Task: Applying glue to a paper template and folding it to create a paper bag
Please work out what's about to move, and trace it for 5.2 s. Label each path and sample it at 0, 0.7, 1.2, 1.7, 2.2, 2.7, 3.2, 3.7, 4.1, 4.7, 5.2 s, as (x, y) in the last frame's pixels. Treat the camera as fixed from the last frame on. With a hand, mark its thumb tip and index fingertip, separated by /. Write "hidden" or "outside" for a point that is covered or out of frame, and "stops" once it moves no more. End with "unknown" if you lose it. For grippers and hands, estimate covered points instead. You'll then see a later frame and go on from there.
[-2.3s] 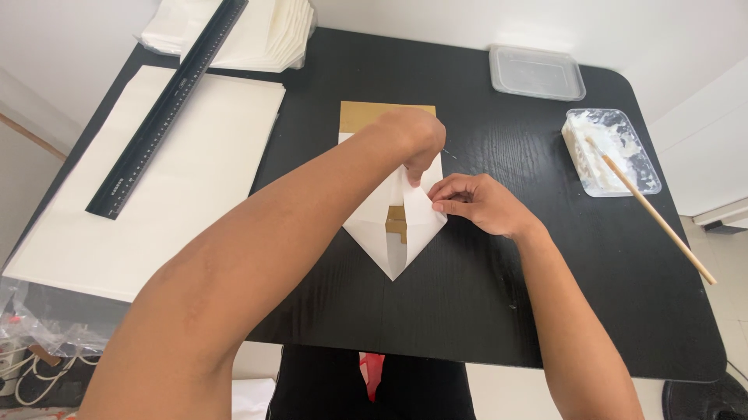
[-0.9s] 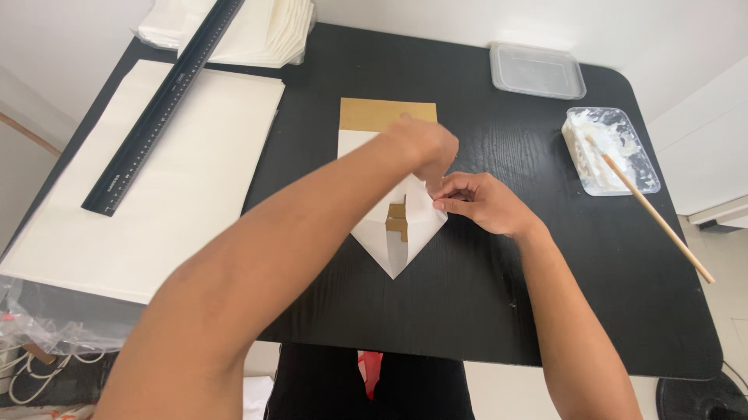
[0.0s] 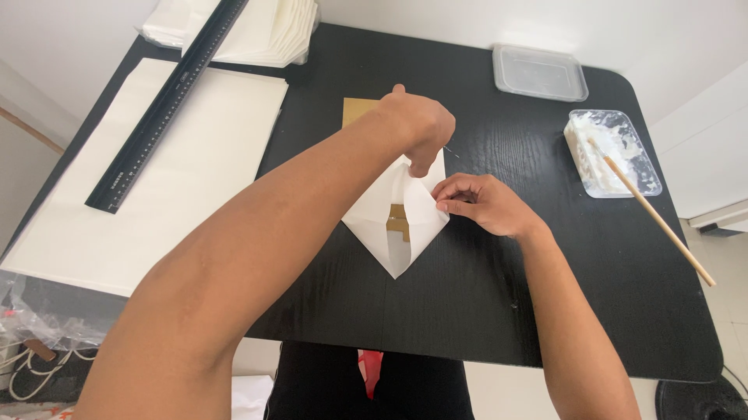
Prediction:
left hand: (410, 166)/(418, 160) (350, 205)/(353, 200) (349, 204)/(353, 199) (349, 205)/(353, 199) (348, 205)/(353, 198) (352, 205)/(355, 197) (351, 206)/(354, 198) (350, 206)/(354, 197) (350, 205)/(354, 195) (352, 201)/(357, 198) (350, 203)/(356, 201)
right hand: (437, 207)/(435, 205) (436, 207)/(435, 201) (428, 195)/(422, 185) (405, 168)/(402, 164) (406, 166)/(404, 155) (395, 195)/(407, 152) (414, 174)/(413, 136) (413, 168)/(406, 145) (417, 165)/(415, 155) (442, 208)/(436, 203) (446, 239)/(433, 231)

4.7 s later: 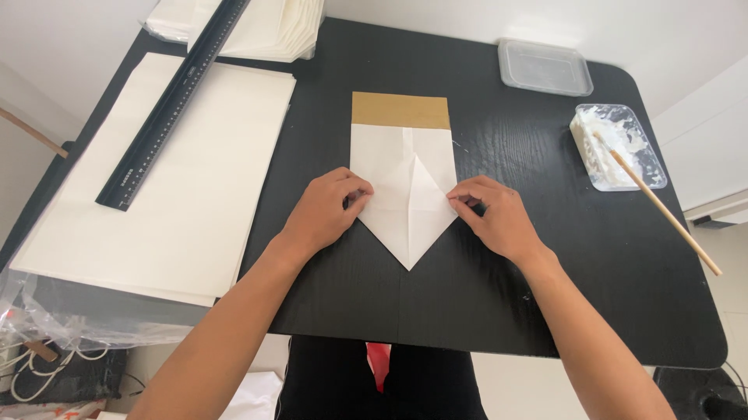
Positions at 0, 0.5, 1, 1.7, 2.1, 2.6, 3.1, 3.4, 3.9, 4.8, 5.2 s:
right hand: (455, 204)/(449, 198) (460, 234)/(446, 226) (439, 272)/(419, 264) (463, 249)/(442, 218) (462, 247)/(436, 213) (455, 258)/(436, 233) (445, 278)/(417, 267) (428, 260)/(404, 257) (368, 270)/(367, 233) (397, 293)/(402, 254) (427, 276)/(436, 232)

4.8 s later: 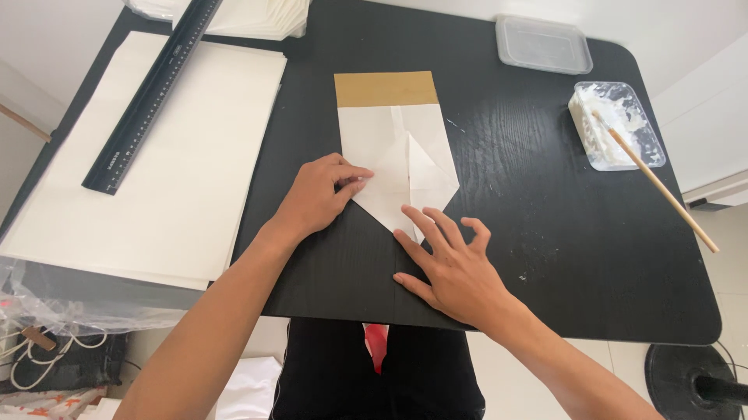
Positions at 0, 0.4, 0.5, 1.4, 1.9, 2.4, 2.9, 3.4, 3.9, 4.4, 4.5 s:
right hand: (394, 274)/(400, 235) (425, 257)/(434, 213) (432, 246)/(441, 209) (432, 250)/(427, 239) (441, 158)/(437, 148) (370, 171)/(369, 170) (380, 160)/(382, 157) (400, 134)/(398, 133) (435, 168)/(435, 166) (419, 150)/(421, 150) (416, 144)/(417, 143)

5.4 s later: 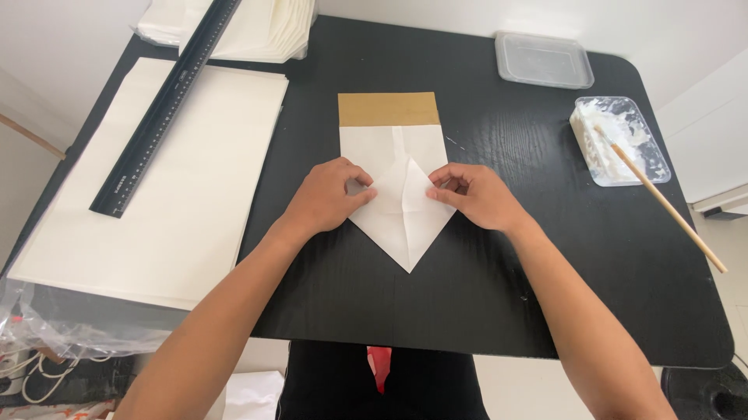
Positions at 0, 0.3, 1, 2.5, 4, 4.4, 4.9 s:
left hand: (370, 190)/(370, 186) (377, 185)/(378, 183) (377, 183)/(380, 179) (429, 181)/(423, 181) (373, 186)/(381, 180) (389, 198)/(397, 176) (416, 188)/(423, 180)
right hand: (432, 196)/(428, 184) (433, 190)/(430, 181) (430, 184)/(427, 178) (430, 192)/(434, 164) (430, 189)/(426, 181) (430, 189)/(427, 182) (433, 191)/(430, 176)

